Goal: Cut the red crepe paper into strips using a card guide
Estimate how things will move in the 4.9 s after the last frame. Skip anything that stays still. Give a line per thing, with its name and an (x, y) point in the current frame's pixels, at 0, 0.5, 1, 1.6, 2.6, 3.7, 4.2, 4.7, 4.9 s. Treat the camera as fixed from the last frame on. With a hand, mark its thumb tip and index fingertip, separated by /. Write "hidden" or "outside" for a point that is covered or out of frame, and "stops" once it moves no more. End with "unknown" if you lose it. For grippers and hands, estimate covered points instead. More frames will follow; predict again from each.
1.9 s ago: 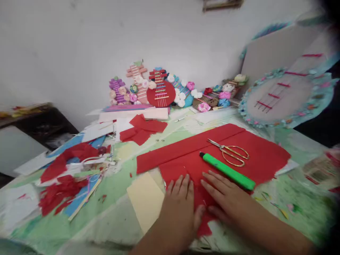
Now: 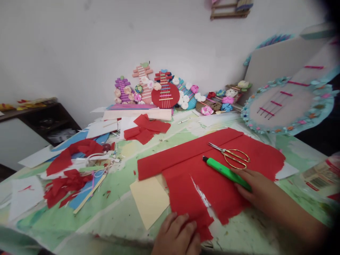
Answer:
gold-handled scissors: (231, 155) (231, 155) (226, 152) (231, 149) (218, 173) (224, 201) (244, 220) (227, 210) (224, 209)
green utility knife: (227, 174) (234, 171) (236, 177) stops
large red crepe paper sheet: (214, 164) (214, 164) (214, 164) (219, 157) (226, 157) (226, 157) (227, 158) stops
short red crepe paper strip: (189, 202) (189, 203) (186, 197) (176, 160) (176, 162) (175, 163) stops
left hand: (197, 235)/(200, 238) (202, 240)/(198, 227) (192, 219)/(197, 221) (169, 141)/(172, 148) (170, 144)/(172, 151) (168, 146)/(171, 152) (171, 146)/(173, 153) stops
right hand: (236, 184)/(230, 173) (243, 175)/(237, 167) (226, 155)/(233, 160) (232, 163)/(231, 149) (220, 190)/(220, 173) (214, 170)/(217, 207) (231, 190)/(233, 227) (213, 188)/(221, 218) (212, 189)/(216, 215)

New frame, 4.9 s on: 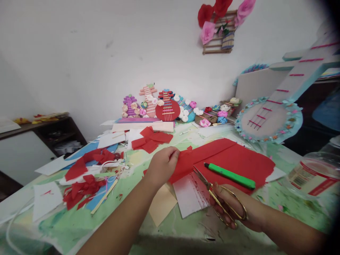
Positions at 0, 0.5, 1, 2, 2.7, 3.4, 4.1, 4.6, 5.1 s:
gold-handled scissors: (220, 198) (217, 198) (223, 194) (209, 171) (203, 175) (205, 178) (198, 179) stops
large red crepe paper sheet: (222, 161) (221, 161) (222, 162) (219, 166) (220, 172) (220, 171) stops
short red crepe paper strip: (182, 165) (181, 165) (179, 163) (175, 158) (174, 172) (175, 173) stops
left hand: (177, 151)/(179, 158) (177, 152)/(178, 158) (174, 149)/(175, 156) (166, 142)/(167, 148) (168, 154)/(167, 153) (168, 159)/(166, 157) stops
right hand: (210, 183)/(215, 206) (207, 185)/(214, 209) (210, 181)/(219, 203) (208, 179)/(210, 171) (205, 182)/(205, 175) (208, 181)/(209, 180) (201, 186)/(202, 183) (203, 184)/(204, 181) (203, 181)/(205, 183)

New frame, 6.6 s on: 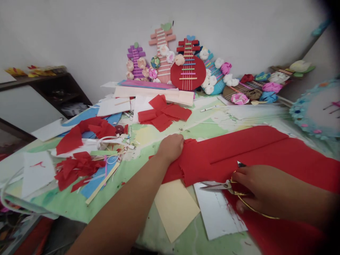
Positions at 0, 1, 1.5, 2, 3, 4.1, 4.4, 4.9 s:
gold-handled scissors: (236, 188) (229, 180) (225, 177) (224, 175) (216, 184) (215, 185) (227, 189) (210, 138)
large red crepe paper sheet: (259, 174) (263, 174) (266, 176) (269, 177) (256, 178) (255, 178) (255, 177) (250, 175)
short red crepe paper strip: (194, 161) (198, 144) (205, 140) (210, 136) (195, 151) (193, 151) (192, 141) (98, 124)
left hand: (184, 142)/(181, 141) (188, 118)/(188, 126) (194, 110)/(193, 117) (196, 102)/(196, 111) (183, 118)/(184, 125) (183, 116)/(185, 123) (179, 113)/(180, 119) (69, 102)/(70, 95)
right hand: (239, 199)/(242, 194) (232, 186)/(235, 183) (227, 183)/(230, 178) (224, 186)/(229, 178) (215, 196)/(219, 186) (224, 189)/(220, 192) (231, 197)/(234, 194) (209, 148)/(210, 141)

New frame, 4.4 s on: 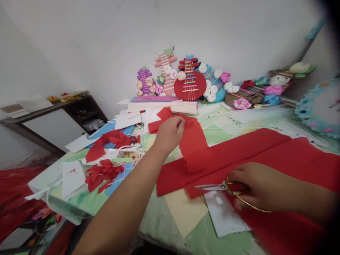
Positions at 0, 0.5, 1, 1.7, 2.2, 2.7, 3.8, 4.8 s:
gold-handled scissors: (232, 189) (214, 143) (211, 139) (221, 138) (265, 155) (311, 190) (278, 193) (271, 176)
green utility knife: hidden (275, 185) (275, 185) (275, 185) (275, 185) (275, 185) (265, 184) (256, 170)
cream rectangular card: (185, 210) (185, 210) (185, 210) (185, 210) (185, 210) (185, 210) (185, 210) (188, 200)
large red crepe paper sheet: (258, 176) (255, 176) (251, 169) (259, 171) (266, 175) (266, 175) (253, 173) (246, 177)
short red crepe paper strip: (195, 145) (124, 136) (112, 147) (133, 145) (155, 143) (169, 116) (178, 123) (178, 123)
left hand: (182, 122)/(184, 128) (104, 121)/(104, 116) (104, 141)/(106, 135) (126, 141)/(129, 136) (150, 139)/(151, 132) (173, 104)/(173, 103) (189, 148)/(187, 145) (190, 201)/(187, 178)
right hand: (236, 196)/(239, 194) (214, 152)/(214, 145) (214, 143)/(216, 143) (216, 149)/(221, 142) (251, 158)/(268, 162) (290, 189)/(301, 185) (276, 195)/(279, 197) (267, 178)/(269, 179)

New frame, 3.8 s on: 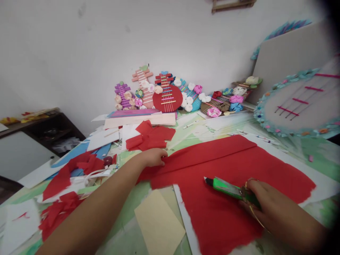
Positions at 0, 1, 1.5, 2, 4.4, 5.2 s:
gold-handled scissors: (246, 198) (231, 181) (209, 188) (212, 187) (261, 150) (267, 148)
green utility knife: (234, 192) (228, 177) (211, 180) (213, 179) (259, 162) (255, 158)
cream rectangular card: (159, 223) (162, 227) (162, 228) (160, 230) (191, 212) (215, 237)
left hand: (167, 162)/(167, 160) (164, 228)/(161, 200) outside/(167, 244) outside/(157, 224) (182, 175)/(185, 176) (214, 210)/(217, 210)
right hand: (246, 200)/(248, 202) (238, 183)/(240, 184) (221, 186)/(224, 187) (222, 185)/(224, 185) (260, 149)/(278, 156) (255, 162)/(256, 156)

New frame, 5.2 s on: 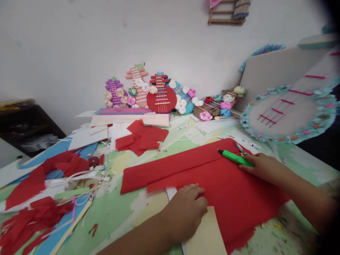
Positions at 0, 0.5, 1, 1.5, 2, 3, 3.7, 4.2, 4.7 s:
green utility knife: (240, 160) (252, 154) (250, 154) (247, 153) stops
cream rectangular card: (205, 236) (198, 237) (192, 235) (202, 206) (194, 190) (198, 193) (195, 212) (196, 215) (198, 219)
left hand: (205, 209)/(207, 209) (195, 211)/(201, 207) (191, 204)/(194, 201) (187, 170)/(186, 176) outside outside outside (181, 252)/outside outside
right hand: (241, 164)/(241, 158) (255, 159)/(257, 155) unknown

